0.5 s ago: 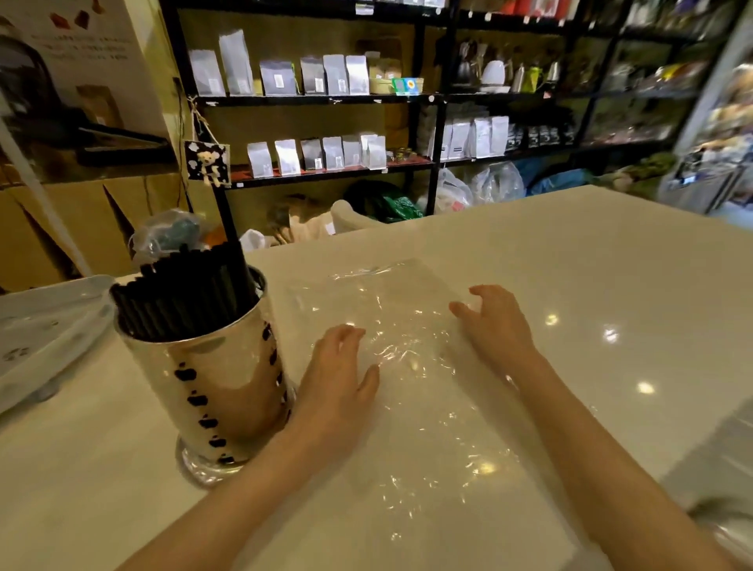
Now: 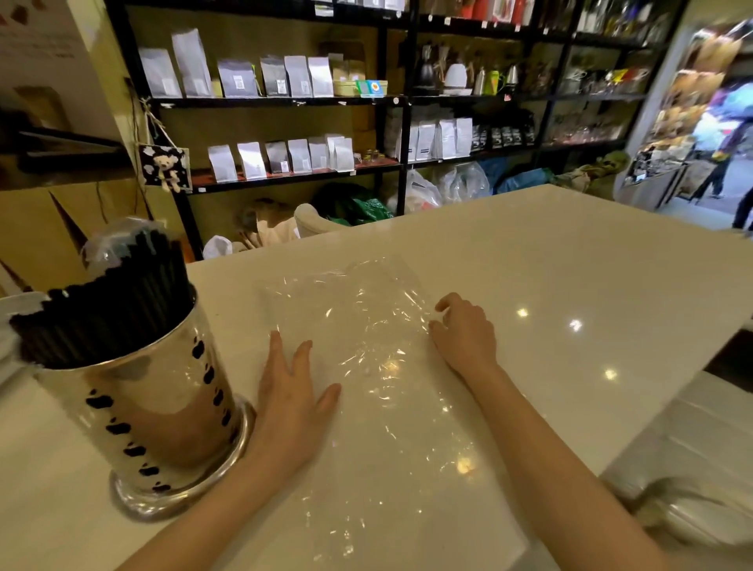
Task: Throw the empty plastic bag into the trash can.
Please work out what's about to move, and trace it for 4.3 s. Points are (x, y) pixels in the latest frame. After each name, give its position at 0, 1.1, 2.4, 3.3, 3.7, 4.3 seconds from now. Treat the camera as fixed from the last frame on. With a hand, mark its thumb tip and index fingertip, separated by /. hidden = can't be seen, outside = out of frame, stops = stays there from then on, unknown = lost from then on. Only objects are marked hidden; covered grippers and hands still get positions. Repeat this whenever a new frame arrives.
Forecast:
clear empty plastic bag: (376, 389) (453, 328) (450, 328) (459, 427) (503, 359) outside
left hand: (335, 376)/(308, 333) (363, 268)/(359, 228) (391, 264)/(370, 226) (362, 249)/(392, 231) (411, 359)/(411, 323) outside
right hand: (436, 322)/(437, 309) (580, 242)/(564, 232) (550, 272)/(551, 241) (599, 340)/(584, 285) (644, 388)/(633, 365) (560, 406)/(537, 449)

